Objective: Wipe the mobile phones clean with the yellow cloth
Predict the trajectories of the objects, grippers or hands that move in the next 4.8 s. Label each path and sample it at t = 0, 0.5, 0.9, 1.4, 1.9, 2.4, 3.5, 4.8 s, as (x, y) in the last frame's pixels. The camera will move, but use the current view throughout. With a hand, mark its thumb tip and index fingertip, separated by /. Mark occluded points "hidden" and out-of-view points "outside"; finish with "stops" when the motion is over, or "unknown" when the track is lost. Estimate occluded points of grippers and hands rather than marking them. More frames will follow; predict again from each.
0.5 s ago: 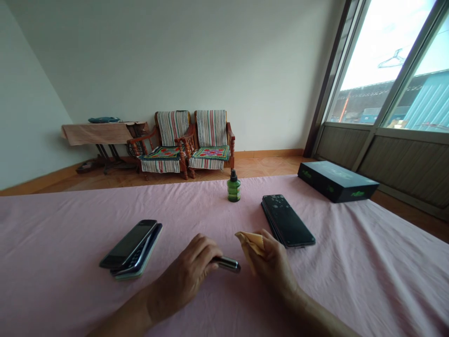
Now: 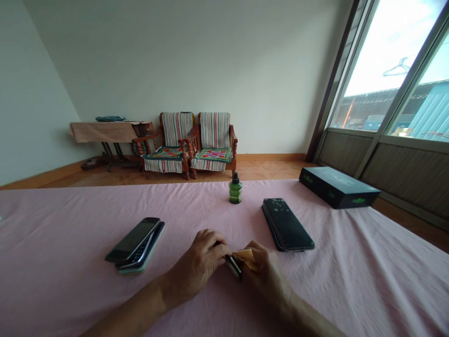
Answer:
yellow cloth: (244, 256) (243, 260) (253, 245) (239, 277) (239, 275) (231, 251) (235, 248) (232, 252)
silver keypad phone: (232, 265) (227, 255) (231, 258) (230, 258) (231, 262) (230, 267) stops
left hand: (222, 256)/(233, 257) (232, 289)/(233, 259) (230, 286)/(242, 277) (235, 286)/(227, 231) (236, 298)/(228, 233) (237, 300)/(226, 229) (235, 296)/(226, 229) (237, 297)/(229, 247)
right hand: (246, 264)/(236, 275) (243, 270)/(233, 278) (252, 250)/(242, 249) (235, 274)/(234, 282) (242, 273)/(236, 282) (235, 252)/(231, 261) (241, 253)/(226, 249) (237, 253)/(226, 257)

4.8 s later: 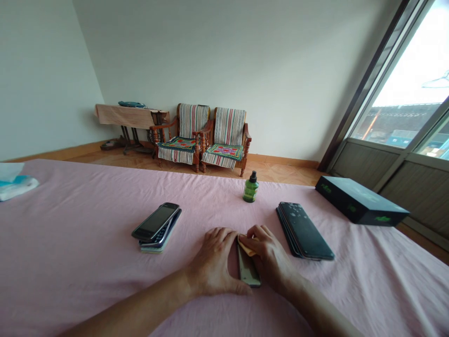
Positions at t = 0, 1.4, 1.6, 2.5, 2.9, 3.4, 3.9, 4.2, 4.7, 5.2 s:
yellow cloth: (247, 248) (254, 252) (260, 276) (256, 253) (257, 258) (266, 283) (269, 287) (272, 286) (258, 282) (254, 268)
right hand: (252, 250)/(241, 252) (257, 251)/(249, 258) (262, 270)/(251, 276) (259, 255)/(249, 260) (263, 261)/(255, 269) (269, 281)/(267, 299) (269, 283)/(260, 304) (268, 285)/(254, 303) (260, 276)/(242, 289) (261, 265)/(249, 271)

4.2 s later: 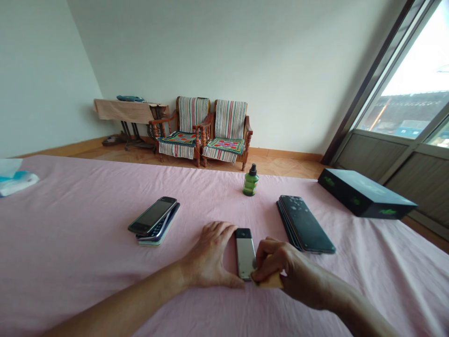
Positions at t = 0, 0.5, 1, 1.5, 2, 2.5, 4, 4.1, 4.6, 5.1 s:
yellow cloth: (269, 280) (255, 276) (252, 262) (250, 253) (251, 245) (249, 246) (243, 243) (243, 242) (250, 239) (250, 267)
right hand: (265, 279)/(250, 297) (258, 270)/(239, 283) (259, 258)/(246, 264) (256, 250)/(241, 253) (256, 246)/(243, 246) (256, 248)/(241, 248) (248, 244)/(234, 238) (247, 244)/(234, 237) (255, 241)/(242, 239) (253, 260)/(241, 274)

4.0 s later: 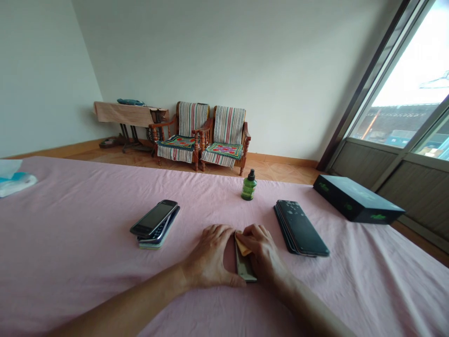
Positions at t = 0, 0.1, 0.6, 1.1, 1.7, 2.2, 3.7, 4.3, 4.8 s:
yellow cloth: (243, 246) (243, 245) (249, 242) (249, 269) (251, 278) (241, 268) (256, 251) (255, 241) (269, 285)
left hand: (245, 284)/(241, 236) (245, 284)/(241, 236) (245, 284)/(240, 237) (246, 285)/(240, 236) (245, 287)/(241, 239) (247, 289)/(242, 239) (246, 293)/(241, 234) stops
right hand: (247, 247)/(233, 241) (247, 247)/(234, 240) (254, 244)/(241, 242) (253, 262)/(241, 276) (251, 270)/(237, 284) (239, 261)/(234, 269) (259, 253)/(248, 258) (258, 243)/(254, 254) (277, 287)/(279, 297)

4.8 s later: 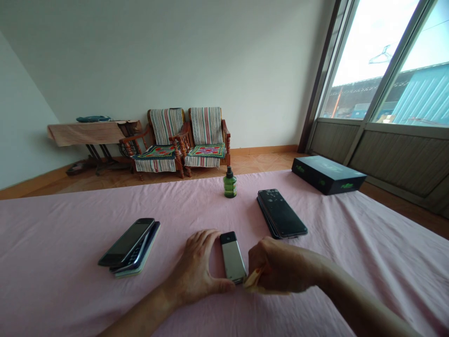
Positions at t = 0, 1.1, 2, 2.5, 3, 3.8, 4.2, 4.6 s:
yellow cloth: (254, 280) (247, 277) (246, 256) (245, 281) (241, 278) (252, 260) (266, 247) (273, 241)
silver keypad phone: (233, 257) (230, 258) (233, 258) (232, 258) (230, 258) (233, 257) (226, 253) (235, 245)
left hand: (236, 293)/(224, 236) (232, 294)/(226, 237) (233, 297)/(226, 236) (234, 299)/(226, 237) (234, 297)/(226, 236) (233, 299)/(226, 233) (223, 277)/(217, 223) (243, 265)/(236, 213)
right hand: (261, 279)/(264, 288) (254, 276)/(244, 290) (249, 256)/(239, 268) (250, 274)/(245, 294) (254, 275)/(241, 290) (263, 262)/(247, 264) (275, 254)/(260, 251) (281, 248)/(266, 242)

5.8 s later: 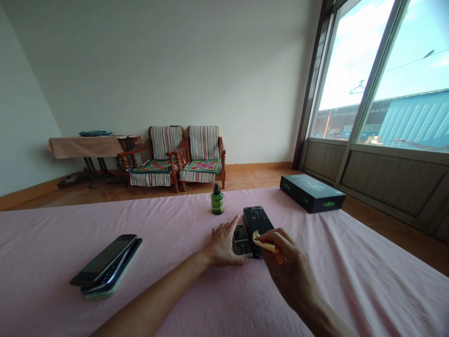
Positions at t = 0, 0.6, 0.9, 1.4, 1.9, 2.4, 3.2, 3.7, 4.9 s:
yellow cloth: (267, 246) (261, 251) (258, 257) (255, 258) (250, 264) (244, 270) (213, 271) (209, 264) (222, 287)
black touchscreen phone: (104, 259) (104, 259) (104, 259) (116, 258) (192, 281) (199, 283) stops
left hand: (246, 264)/(241, 214) (232, 265)/(228, 221) (166, 262)/(171, 226) (120, 267)/(122, 244) (198, 295)/(192, 258) (198, 331)/(192, 254) (196, 331)/(192, 242) (196, 331)/(192, 240) (195, 333)/(195, 243)
right hand: (264, 246)/(258, 245) (258, 252)/(252, 252) (254, 258)/(249, 255) (254, 262)/(248, 258) (251, 267)/(242, 266) (247, 273)/(236, 273) (223, 274)/(208, 278) (214, 263)/(207, 274) (225, 288)/(213, 292)

